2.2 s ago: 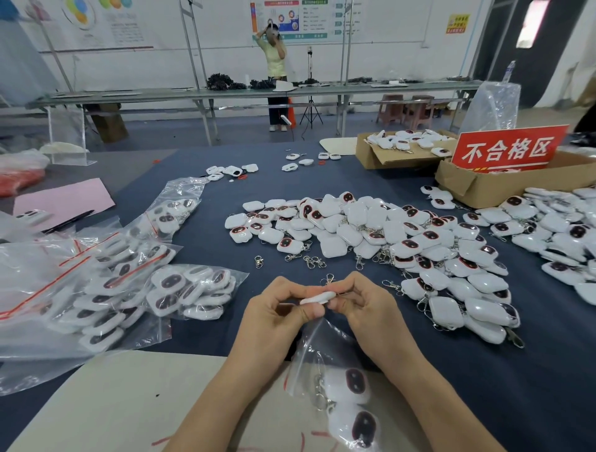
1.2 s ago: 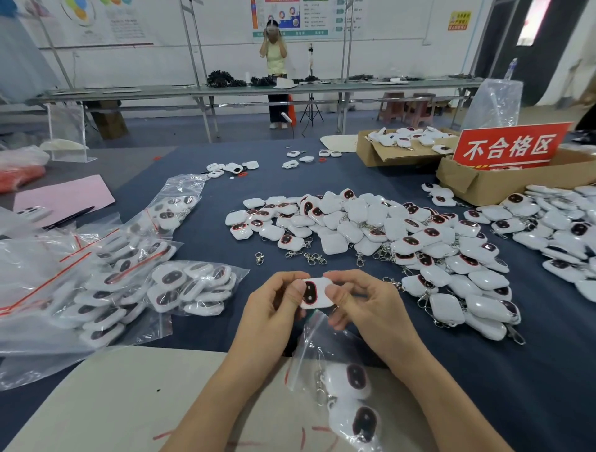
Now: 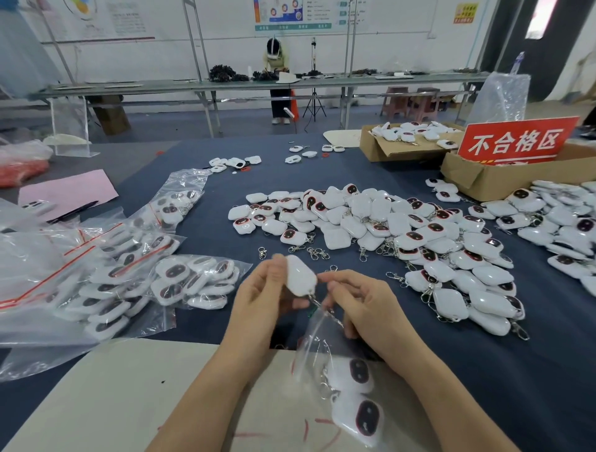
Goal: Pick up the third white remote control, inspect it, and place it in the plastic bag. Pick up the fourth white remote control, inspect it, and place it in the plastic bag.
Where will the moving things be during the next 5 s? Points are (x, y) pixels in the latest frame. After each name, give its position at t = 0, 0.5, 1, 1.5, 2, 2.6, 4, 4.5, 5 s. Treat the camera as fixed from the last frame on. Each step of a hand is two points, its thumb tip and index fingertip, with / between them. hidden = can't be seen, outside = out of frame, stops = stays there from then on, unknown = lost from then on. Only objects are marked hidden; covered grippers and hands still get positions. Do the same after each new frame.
white remote control key fob: (298, 276) (291, 277) (337, 319) (352, 342) (340, 339) stops
white remote control key fob: (422, 281) (422, 281) (422, 281) (422, 281) (406, 281) (388, 282) (313, 275) (315, 282) (316, 279)
clear plastic zip bag with remotes: (342, 380) (345, 379) (343, 367) stops
left hand: (286, 253)/(306, 272) (295, 287)/(301, 265) (319, 309)/(332, 291) (308, 274)/(316, 304) (263, 260)/(285, 282) (266, 262)/(288, 284) (308, 279)/(319, 269) (309, 279)/(320, 268) (316, 288)/(325, 266)
right hand: (331, 284)/(316, 280) (339, 308)/(324, 321) (346, 296)/(329, 303) (340, 297)/(325, 306) (398, 283)/(401, 266) (372, 282)/(384, 264) (316, 282)/(315, 272) (321, 277)/(316, 281) (322, 277)/(317, 280)

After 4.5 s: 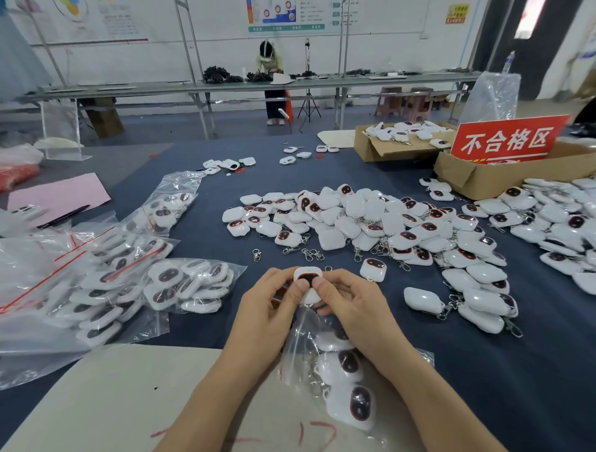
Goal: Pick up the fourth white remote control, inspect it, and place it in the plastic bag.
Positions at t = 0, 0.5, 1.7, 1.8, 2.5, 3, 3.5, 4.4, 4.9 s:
left hand: (303, 280)/(314, 270) (310, 290)/(319, 267) (293, 277)/(299, 270) (294, 277)/(301, 266) (306, 279)/(309, 275) (302, 287)/(304, 274) (313, 288)/(312, 273) (315, 288)/(315, 277) (298, 295)/(307, 284)
right hand: (315, 278)/(310, 283) (316, 278)/(311, 281) (313, 287)/(310, 265) (314, 285)/(311, 266) (317, 283)/(313, 275) (317, 280)/(313, 264) (319, 282)/(314, 277) (319, 285)/(324, 263) (317, 296)/(313, 294)

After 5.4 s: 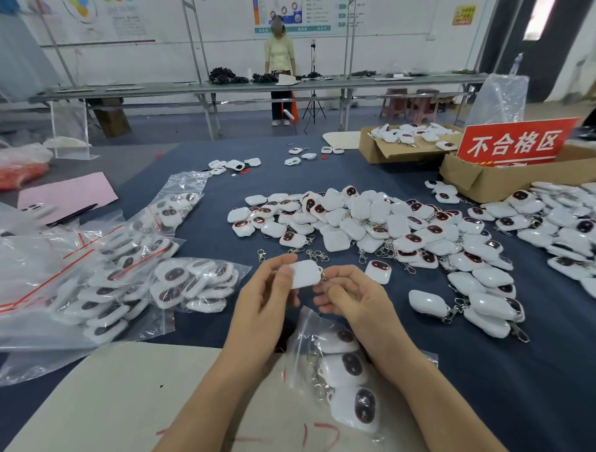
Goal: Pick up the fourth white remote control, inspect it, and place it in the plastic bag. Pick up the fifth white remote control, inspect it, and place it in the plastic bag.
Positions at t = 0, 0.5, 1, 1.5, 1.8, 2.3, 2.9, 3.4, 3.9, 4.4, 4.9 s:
white remote control key fob: (337, 341) (337, 341) (328, 340) (337, 341) (342, 341) (350, 342) stops
white remote control key fob: (303, 274) (280, 252) (288, 300) (319, 347) (327, 351) (337, 386) stops
white remote control key fob: (378, 271) (378, 271) (378, 271) (378, 271) (378, 271) (378, 271) (378, 271) (346, 281) (328, 280) (327, 286) (328, 287)
left hand: (285, 265)/(299, 258) (271, 259)/(278, 247) (290, 296)/(298, 280) (303, 312)/(321, 299) (345, 339)/(348, 295) (282, 270)/(297, 263) (271, 283)/(284, 278) (275, 282)/(287, 277) (317, 277)/(325, 271) (317, 279)/(328, 276) (321, 281)/(332, 276)
right hand: (327, 286)/(320, 276) (331, 308)/(295, 319) (326, 307)/(311, 315) (329, 300)/(312, 306) (334, 298)/(315, 299) (346, 279)/(326, 272) (383, 284)/(382, 264) (345, 293)/(344, 257) (333, 283)/(331, 251) (331, 282)/(326, 274) (333, 280)/(328, 275)

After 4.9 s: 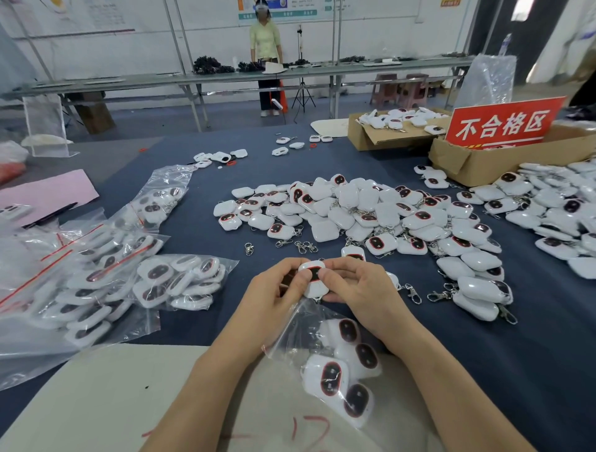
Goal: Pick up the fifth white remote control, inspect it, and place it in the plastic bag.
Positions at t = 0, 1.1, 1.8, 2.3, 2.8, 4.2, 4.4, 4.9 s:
white remote control key fob: (313, 279) (312, 264) (312, 262) (316, 266) (319, 268) (316, 267) (312, 263) (259, 280)
left hand: (308, 272)/(319, 267) (306, 269)/(312, 257) (305, 270)/(311, 260) (302, 271)/(312, 263) (304, 272)/(308, 244) (305, 258)/(306, 260) (326, 268)/(328, 252) (264, 256)/(273, 288)
right hand: (320, 271)/(316, 266) (315, 273)/(317, 253) (320, 269)/(316, 254) (316, 277)/(318, 264) (319, 279)/(330, 264) (324, 271)/(325, 268) (330, 261)/(322, 264) (324, 272)/(310, 271)

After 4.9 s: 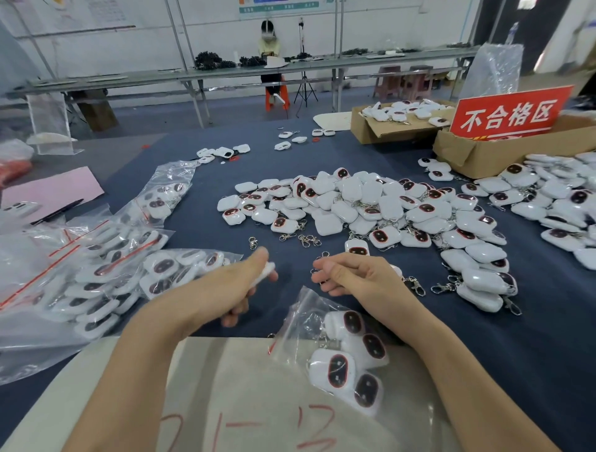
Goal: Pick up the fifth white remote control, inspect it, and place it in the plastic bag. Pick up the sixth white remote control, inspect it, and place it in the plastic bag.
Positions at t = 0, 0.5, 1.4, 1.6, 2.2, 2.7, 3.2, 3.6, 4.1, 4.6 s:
white remote control key fob: (264, 273) (277, 311) (343, 331) stops
white remote control key fob: (395, 272) (395, 272) (395, 272) (395, 272) hidden hidden (348, 252) (339, 258) (323, 264) (322, 265)
left hand: (268, 249)/(277, 281) (289, 308)/(280, 303) (317, 311)/(321, 327) (313, 309)/(328, 328) (271, 263)/(289, 263) (272, 263)/(289, 263) (308, 243)/(318, 236) (342, 256)/(340, 239) (316, 263)/(324, 249) (317, 264)/(324, 252)
right hand: (327, 265)/(314, 264) (313, 281)/(303, 273) (311, 278)/(306, 259) (317, 271)/(309, 258) (385, 264)/(383, 244) (371, 238)/(354, 254) (348, 237)/(345, 223) (344, 237)/(332, 233) (329, 258)/(321, 254) (329, 259)/(322, 258)

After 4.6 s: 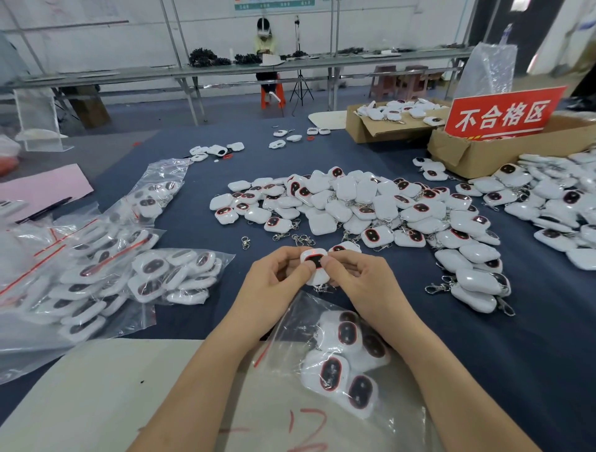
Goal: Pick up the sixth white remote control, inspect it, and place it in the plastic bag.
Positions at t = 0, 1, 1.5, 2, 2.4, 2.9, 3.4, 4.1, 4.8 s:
white remote control key fob: (315, 266) (314, 264) (323, 262) (320, 265) (322, 255) (316, 256) (318, 260) (316, 262) (324, 258)
left hand: (310, 264)/(318, 252) (318, 270)/(321, 250) (321, 265)/(325, 252) (318, 266)/(325, 266) (321, 260)/(325, 246) (307, 255)/(318, 253) (308, 258)/(318, 254) (313, 257)/(324, 256) (313, 264)/(322, 255)
right hand: (322, 260)/(315, 258) (319, 272)/(314, 257) (325, 257)/(320, 248) (329, 260)/(330, 263) (328, 254)/(323, 242) (320, 263)/(316, 249) (323, 266)/(317, 256) (321, 267)/(321, 262) (327, 258)/(327, 254)

